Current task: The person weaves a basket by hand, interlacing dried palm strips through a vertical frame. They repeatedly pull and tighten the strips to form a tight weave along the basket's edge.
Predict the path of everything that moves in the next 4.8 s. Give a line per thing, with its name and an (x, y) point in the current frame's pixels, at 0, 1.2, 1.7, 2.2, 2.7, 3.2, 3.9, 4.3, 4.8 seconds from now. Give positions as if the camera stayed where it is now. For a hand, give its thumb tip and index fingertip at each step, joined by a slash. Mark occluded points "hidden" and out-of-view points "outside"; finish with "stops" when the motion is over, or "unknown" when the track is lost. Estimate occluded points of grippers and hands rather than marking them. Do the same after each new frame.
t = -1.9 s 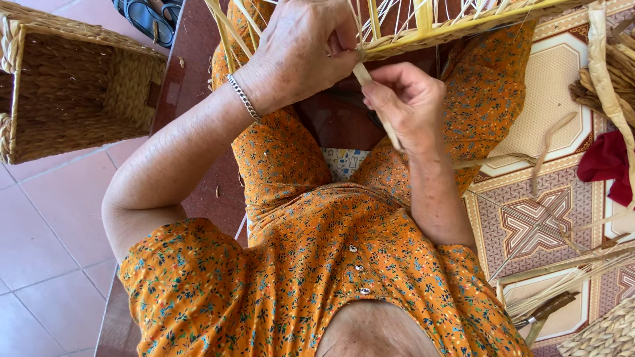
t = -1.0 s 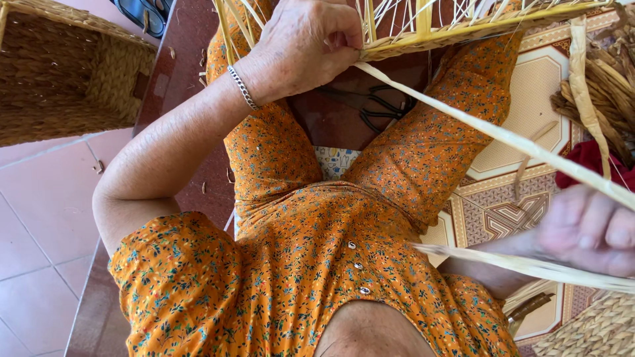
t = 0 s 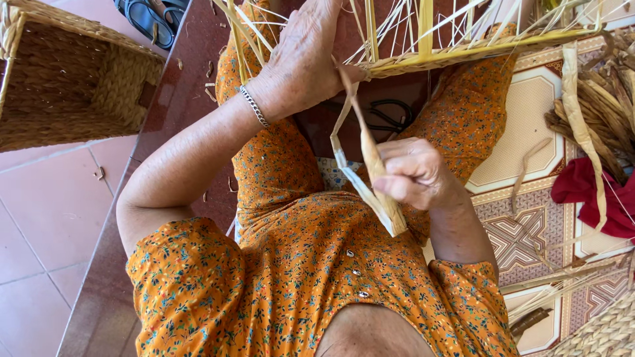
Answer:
dried palm weaving strip: (385, 206) (331, 134) (320, 115) (301, 110) (304, 107) (327, 116) (308, 106) (318, 130) (327, 66)
left hand: (355, 76)/(349, 0) (357, 80)/(370, 57) (351, 48)/(364, 42) (380, 51)/(373, 40) (365, 44)/(372, 44) (359, 69)/(357, 47) (355, 69)/(361, 40) (366, 71)/(343, 52) (364, 63)/(382, 52)
right hand: (379, 178)/(406, 184) (379, 63)/(384, 37) (381, 71)/(385, 67) (377, 74)/(391, 80) (376, 72)/(391, 78) (376, 70)/(390, 75) (380, 82)/(388, 88) (408, 114)/(410, 118) (390, 133)/(394, 131)

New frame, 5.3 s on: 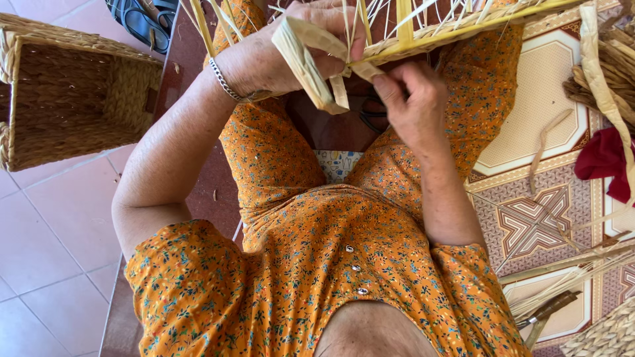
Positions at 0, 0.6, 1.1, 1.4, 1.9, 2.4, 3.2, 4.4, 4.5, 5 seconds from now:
dried palm weaving strip: (306, 69) (465, 88) (424, 85) (447, 96) (471, 92) (456, 110) (463, 164) (438, 168) (418, 133) (404, 137)
left hand: (345, 77)/(338, 67) (342, 61)/(351, 50) (344, 58)/(356, 48) (340, 79)/(345, 51) (335, 63)/(341, 51) (343, 64)/(340, 58) (348, 48)/(336, 43) (359, 57)/(339, 7) (359, 57)/(343, 5) (352, 63)/(380, 37)
right hand: (373, 72)/(386, 78) (512, 106)/(525, 111) (393, 85)/(404, 73) (369, 71)/(384, 77) (401, 63)/(417, 75) (389, 101)/(404, 115) (487, 184)/(496, 171) (438, 143)/(430, 151) (427, 133)/(421, 150) (418, 158)/(396, 168)

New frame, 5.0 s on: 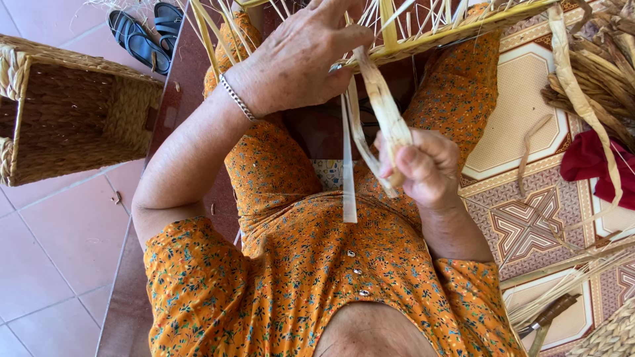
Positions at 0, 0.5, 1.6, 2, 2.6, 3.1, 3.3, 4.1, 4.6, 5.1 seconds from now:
dried palm weaving strip: (393, 134) (341, 93) (357, 108) (427, 75) (363, 132) (409, 134) (422, 154) (443, 130) (528, 131) (385, 161)
left hand: (342, 67)/(366, 42) (346, 56)/(345, 37) (340, 65)/(347, 57) (356, 46)/(345, 51) (309, 66)/(347, 19) (337, 70)/(321, 51) (333, 76)/(320, 57) (338, 74)/(330, 66) (307, 43)/(336, 24) (358, 65)/outside
right hand: (406, 152)/(387, 164) (363, 90)/(366, 76) (351, 75)/(370, 69) (364, 89)/(367, 94) (451, 183)/(449, 180) (478, 221)/(467, 220) (491, 244)/(493, 247) (465, 146)/(465, 142) outside (377, 173)/(402, 172)

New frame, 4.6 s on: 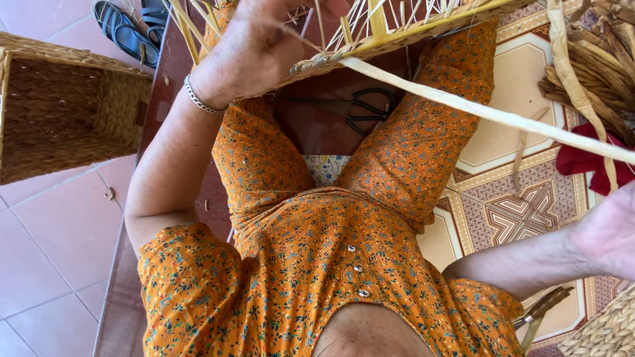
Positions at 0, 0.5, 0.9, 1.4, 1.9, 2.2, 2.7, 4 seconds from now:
dried palm weaving strip: (526, 125) (383, 158) (361, 160) (351, 74) (401, 59) (353, 79) (367, 73) (459, 127)
left hand: (301, 36)/(331, 16) (354, 59)/outside (350, 70)/(347, 32) (335, 31)/(333, 16) (369, 44)/(369, 12) (351, 56)/(366, 37) (353, 32)/(358, 29) (311, 101)/(365, 37)
right hand: outside (375, 170)/(400, 168) (361, 188)/(389, 188) (374, 56)/(387, 57) (369, 54)/(385, 47) (363, 64)/(382, 59) (421, 119)/(424, 125) (385, 61)/(402, 56)

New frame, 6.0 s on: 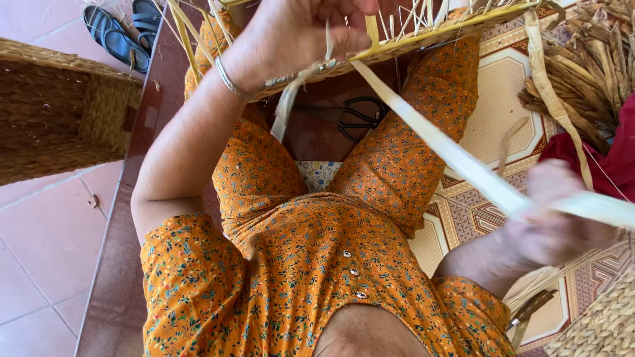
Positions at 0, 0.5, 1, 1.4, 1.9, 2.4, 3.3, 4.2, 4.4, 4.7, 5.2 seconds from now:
partly woven basket frame: (375, 48) (387, 45) (381, 51) (378, 54) (395, 49) (393, 50) (398, 57) (404, 48) (390, 51) (386, 46) (383, 44)
dried palm weaving strip: (496, 190) (407, 125) (405, 88) (403, 64) (378, 60) (381, 100) (408, 107) (393, 50) (396, 86) (406, 98) (452, 131)
left hand: (365, 41)/(361, 12) (362, 65)/(375, 22) unknown
right hand: (551, 214)/(541, 213) (424, 151)/(422, 169) (381, 83)/(382, 72) (371, 80)/(375, 69) (361, 70)/(375, 69) (439, 139)/(439, 143) (462, 158)/(466, 154) (391, 90)/(398, 94) (410, 105)/(423, 115) (438, 123)/(446, 134) (507, 167)/(503, 169)

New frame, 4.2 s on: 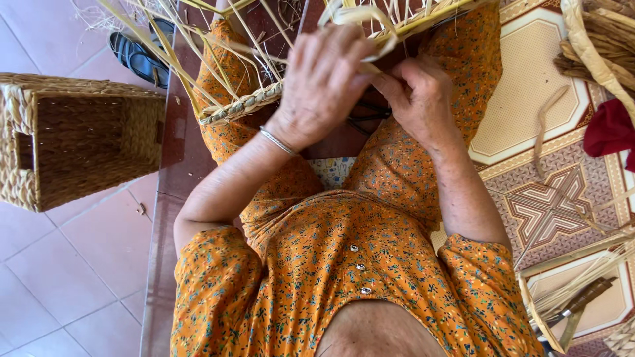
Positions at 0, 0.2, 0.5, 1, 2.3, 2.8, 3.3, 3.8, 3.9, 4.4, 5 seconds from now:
partly woven basket frame: (387, 36) (367, 43) (362, 38) (360, 36) (400, 31) (382, 36) (391, 34) (398, 36) (391, 37) (387, 31) (389, 36)
dried palm weaving strip: (375, 40) (383, 77) (404, 86) (449, 117) (387, 108) (355, 64) (380, 62) (369, 62) (351, 60) (412, 94) (408, 85)
left hand: (366, 75)/(364, 42) (341, 75)/(337, 40) (336, 88)/(351, 27) (341, 52)/(344, 40) (370, 40)/(383, 11) (338, 20)/(344, 11) (354, 31)/(336, 35) (364, 36)/(358, 42) (364, 37)/(350, 42) (364, 42)/(374, 40) (365, 66)/(373, 40)
right hand: (381, 80)/(390, 83) (405, 93)/(420, 102) (440, 108)/(450, 119) (519, 148)/(515, 151) (398, 120)/(380, 133) (371, 68)/(376, 47) (364, 74)/(379, 49) (369, 61)/(389, 56) (373, 63)/(385, 64) (474, 176)/(473, 178) (428, 115)/(435, 105)

